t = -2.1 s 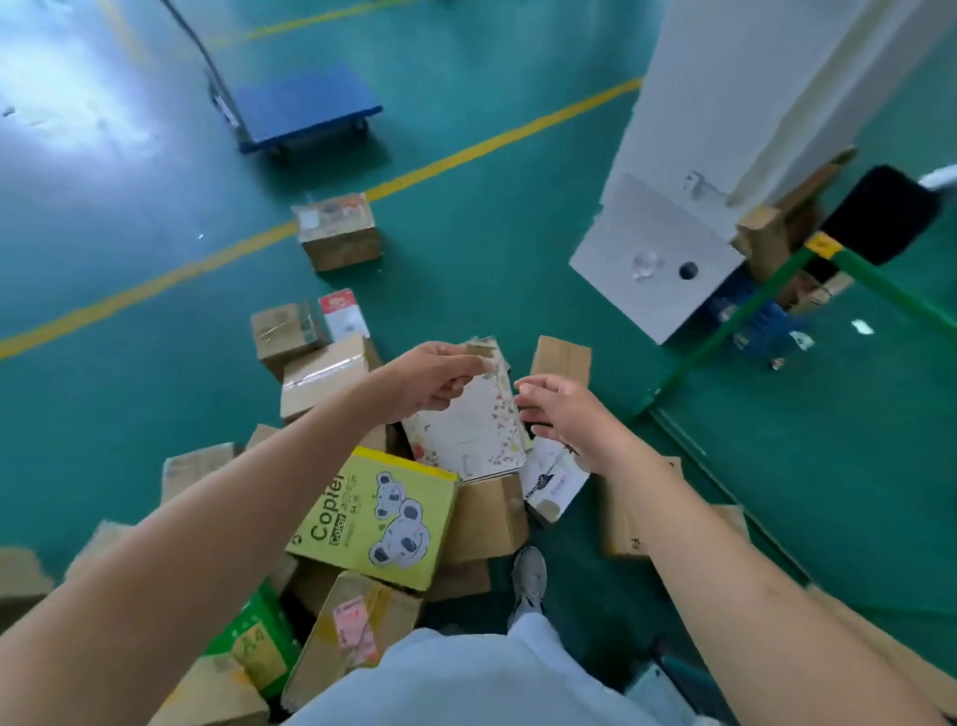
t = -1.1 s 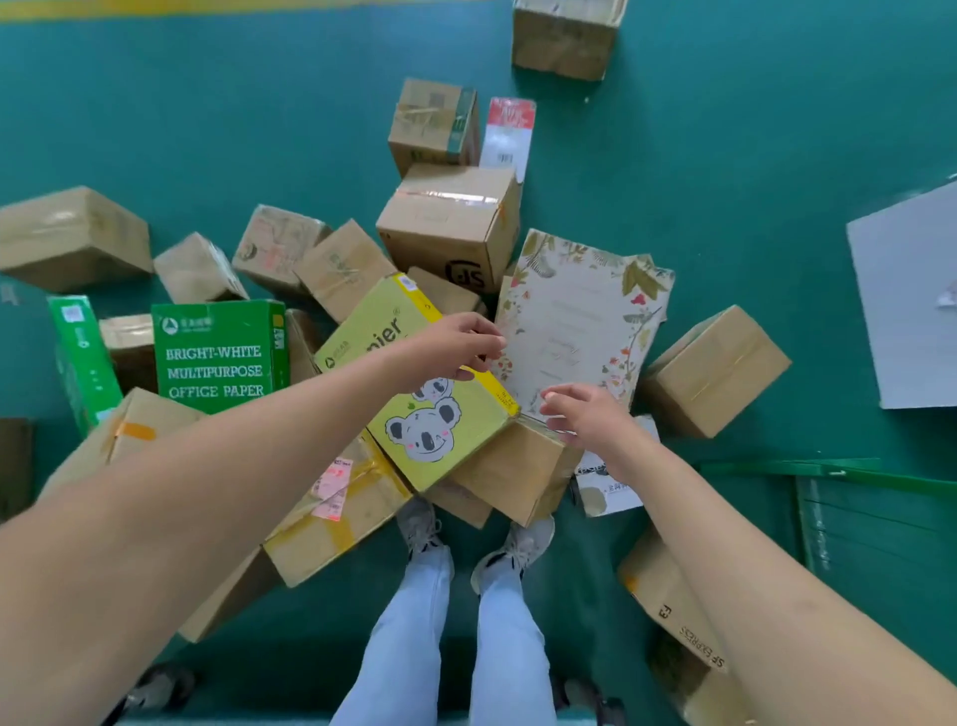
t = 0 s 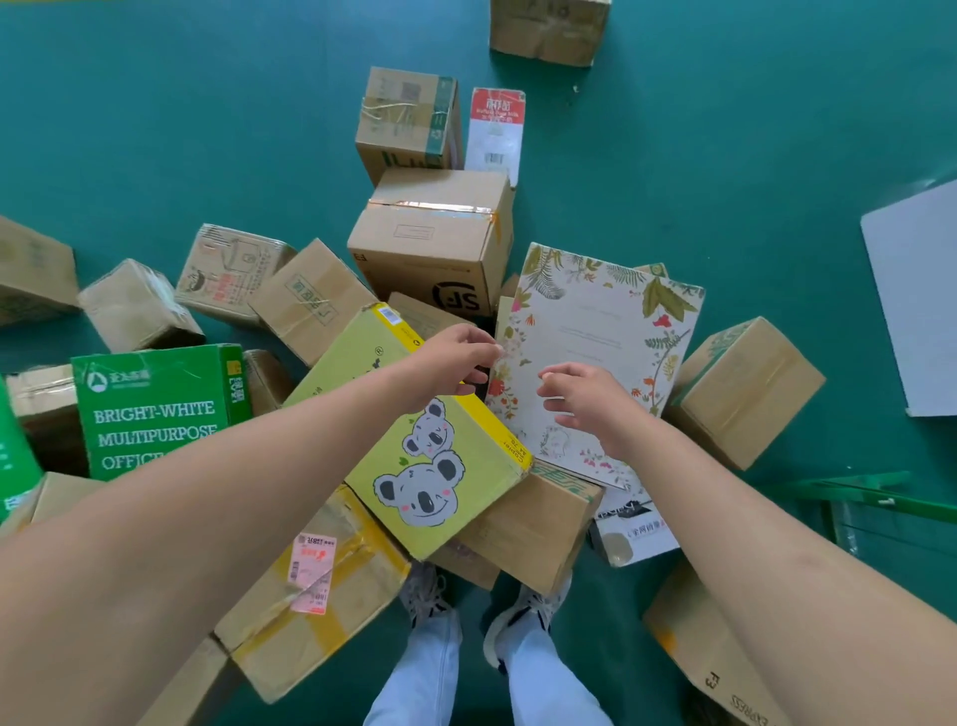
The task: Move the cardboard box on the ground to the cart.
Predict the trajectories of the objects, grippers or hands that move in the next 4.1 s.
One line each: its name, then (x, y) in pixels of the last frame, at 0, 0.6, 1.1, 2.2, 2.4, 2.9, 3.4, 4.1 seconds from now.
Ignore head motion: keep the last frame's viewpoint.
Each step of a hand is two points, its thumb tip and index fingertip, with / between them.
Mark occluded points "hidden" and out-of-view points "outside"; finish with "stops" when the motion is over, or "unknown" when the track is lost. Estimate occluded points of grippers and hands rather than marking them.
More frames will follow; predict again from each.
small cardboard box with green pattern: (426, 319) (426, 319) (426, 319) (443, 338) (445, 341) (435, 314) (431, 306) (431, 306)
left hand: (500, 347)/(495, 347) (450, 280)/(442, 285) (387, 265)/(370, 262) (424, 312)/(410, 318) (418, 311)/(398, 313) (375, 285)/(364, 298) (312, 342)/(314, 349) (144, 435)/(155, 440)
right hand: (548, 376)/(538, 377) (522, 311)/(514, 313) (469, 275)/(477, 275) (449, 325)/(474, 342) (449, 323)/(486, 341) (432, 278)/(490, 269) (362, 321)/(381, 300) (187, 419)/(206, 403)

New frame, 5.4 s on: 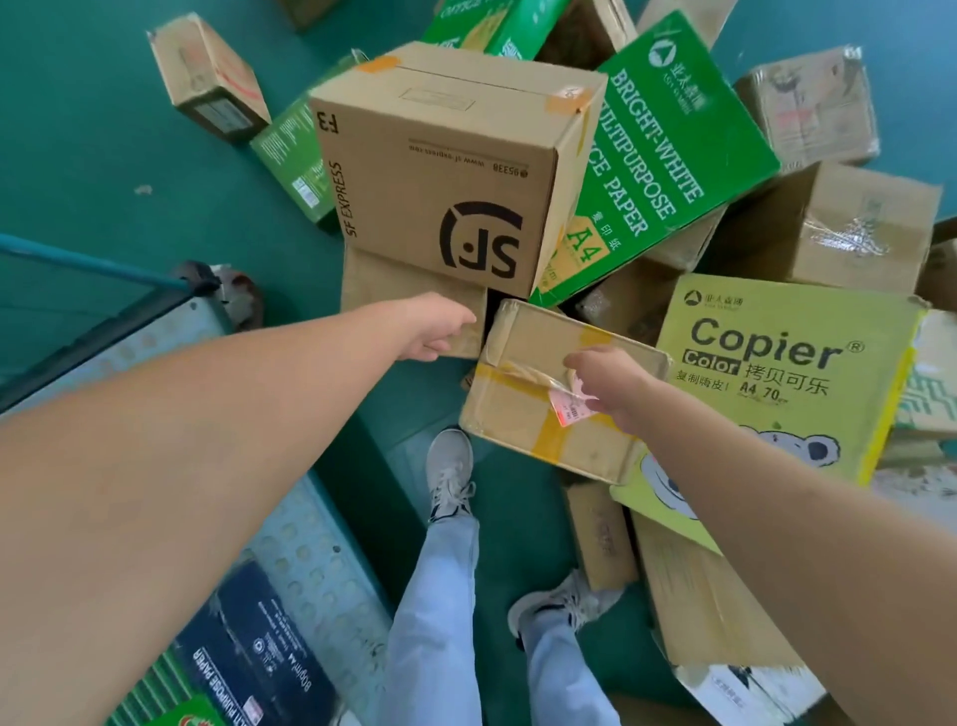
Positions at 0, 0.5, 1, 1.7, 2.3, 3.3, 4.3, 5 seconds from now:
SF Express box with orange tape: (456, 165) (456, 165) (478, 169) (385, 182) outside outside outside outside
left hand: (469, 315)/(460, 319) (383, 315)/(372, 309) (332, 58)/(300, 80) (175, 100)/(161, 152) outside outside outside outside
right hand: (571, 361)/(569, 363) (478, 335)/(486, 331) (511, 188)/(573, 152) (397, 66)/(490, 77) outside outside outside/(1, 647) outside

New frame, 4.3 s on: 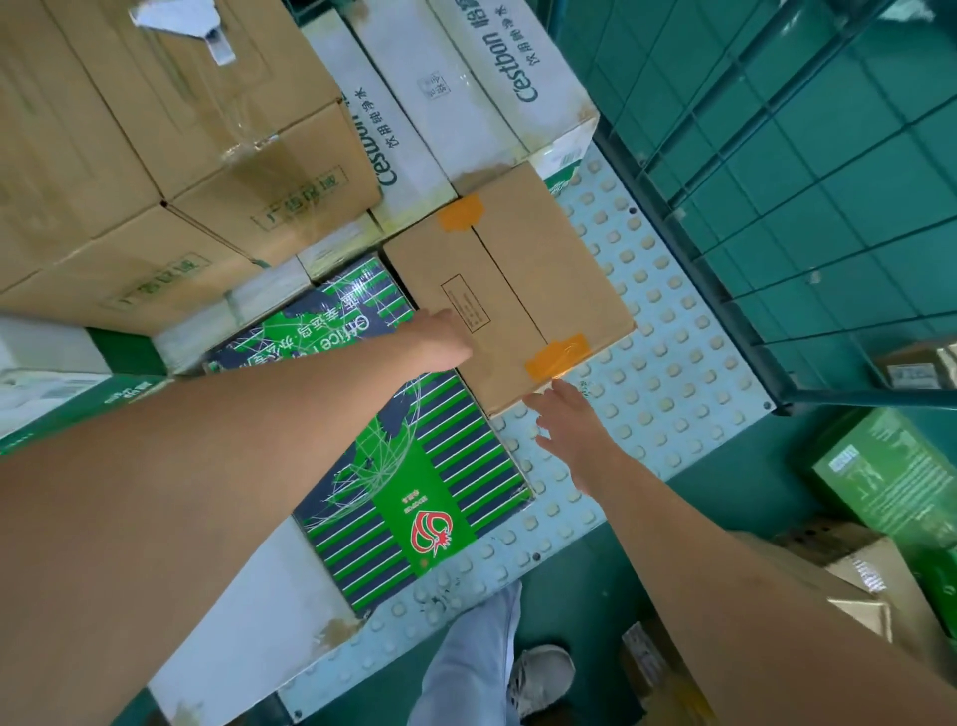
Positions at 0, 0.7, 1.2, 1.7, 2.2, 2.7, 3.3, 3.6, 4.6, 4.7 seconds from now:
left hand: (449, 345)/(439, 317) outside unknown
right hand: (524, 397)/(545, 381) outside unknown

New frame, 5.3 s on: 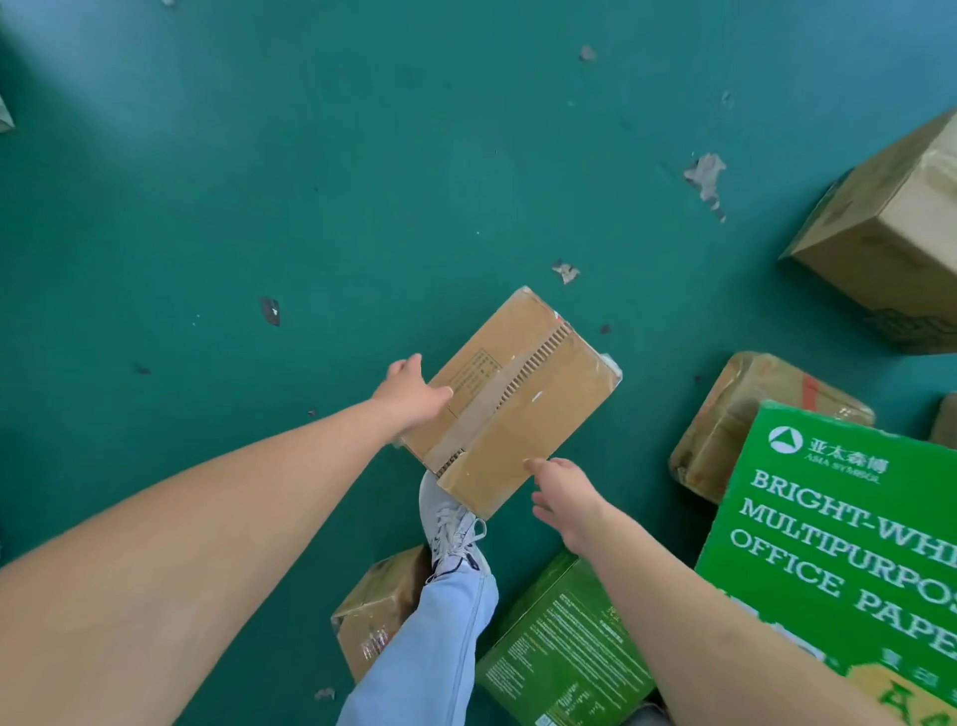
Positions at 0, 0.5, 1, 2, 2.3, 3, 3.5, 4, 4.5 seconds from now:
cardboard box with torn tape strip: (508, 401) (532, 398) (827, 418) hidden hidden hidden hidden hidden hidden
left hand: (449, 385)/(415, 352) (504, 404)/(462, 371) (897, 499)/(799, 369) unknown
right hand: (527, 463)/(535, 472) (526, 457)/(558, 475) outside unknown

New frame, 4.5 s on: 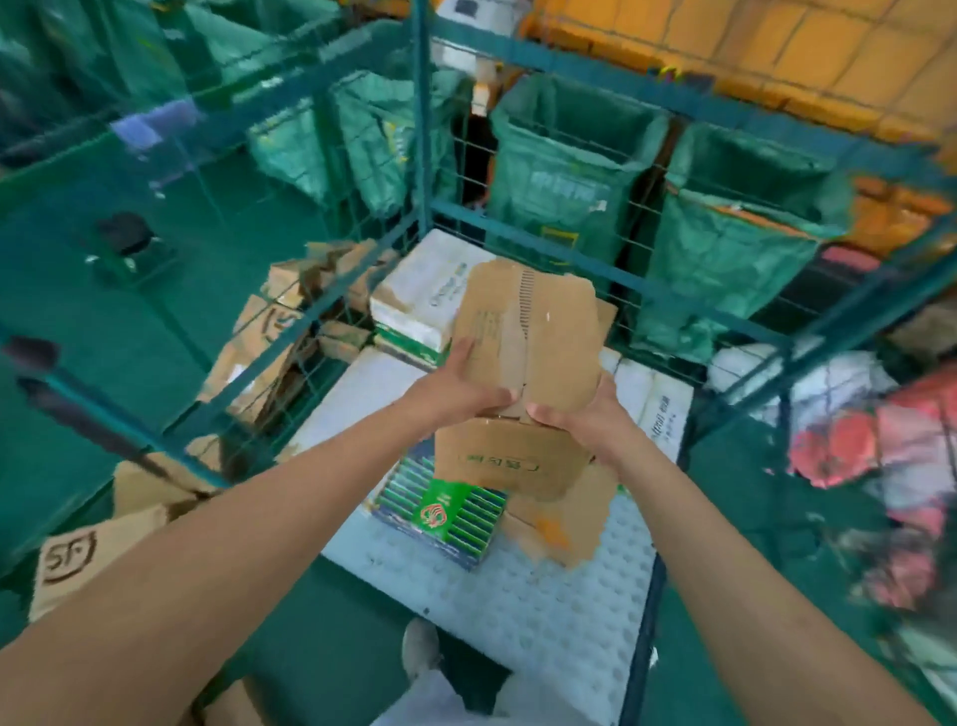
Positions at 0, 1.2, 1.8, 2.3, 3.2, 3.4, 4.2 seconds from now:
cardboard box with torn tape strip: (523, 374) (654, 397) (642, 367) (642, 362) (670, 358) (670, 358) hidden
left hand: (521, 393)/(469, 336) (645, 411)/(620, 380) (602, 406)/(613, 381) (596, 390)/(616, 373) (620, 367)/(613, 347) (574, 335)/(563, 314) outside
right hand: (525, 405)/(586, 374) (658, 423)/(701, 426) (632, 402)/(668, 396) (637, 404)/(674, 396) (634, 376)/(661, 378) (599, 359)/(611, 356) (2, 506)/(6, 512)

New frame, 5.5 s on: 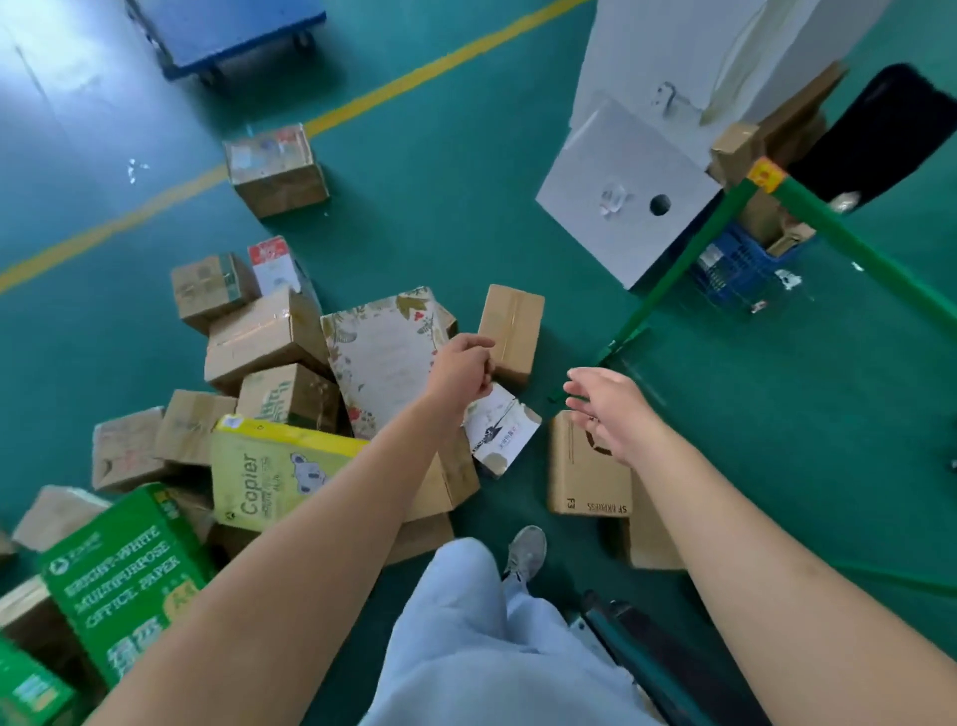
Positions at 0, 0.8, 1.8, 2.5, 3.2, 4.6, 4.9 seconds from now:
cardboard box with clear tape and green stamp: (510, 332) (510, 332) (512, 325) (542, 349) (580, 417) outside outside
left hand: (475, 359)/(494, 347) (490, 341)/(489, 338) (493, 349)/(476, 347) (529, 298)/(507, 301) (582, 334)/(565, 357) outside unknown
right hand: (571, 374)/(566, 378) (531, 351)/(526, 352) (517, 363)/(535, 361) (576, 321)/(601, 315) (648, 380)/(695, 371) outside unknown

